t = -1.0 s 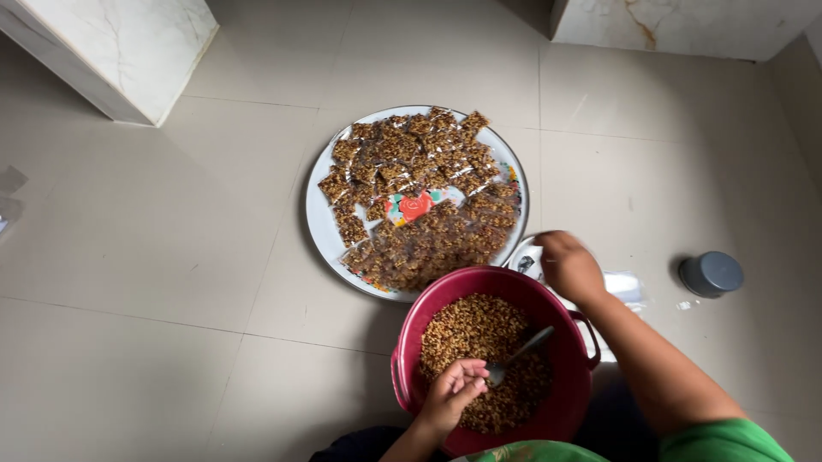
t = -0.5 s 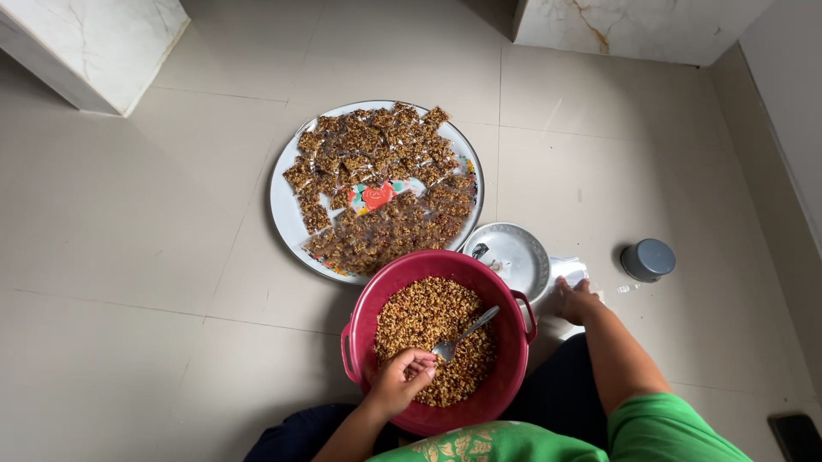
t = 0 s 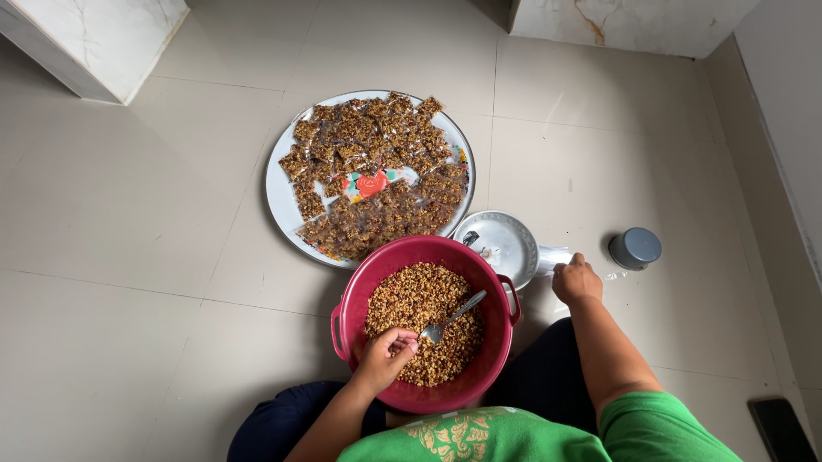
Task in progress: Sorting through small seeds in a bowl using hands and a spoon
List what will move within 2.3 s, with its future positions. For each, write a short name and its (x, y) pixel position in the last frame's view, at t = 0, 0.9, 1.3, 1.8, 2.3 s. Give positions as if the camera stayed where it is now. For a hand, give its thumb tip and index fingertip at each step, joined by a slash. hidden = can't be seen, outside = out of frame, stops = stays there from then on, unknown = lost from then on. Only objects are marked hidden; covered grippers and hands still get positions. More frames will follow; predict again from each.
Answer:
small clear plastic bag: (554, 261) (458, 340) (417, 338) (418, 330) (427, 344)
left hand: (415, 346)/(418, 338) (408, 332)/(409, 309) (400, 332)/(400, 332) (394, 338)/(392, 335) (410, 357)/(417, 340)
right hand: (559, 273)/(554, 272) (459, 325)/(458, 324) (428, 363)/(427, 353) (431, 328)/(429, 332) (427, 348)/(437, 346)

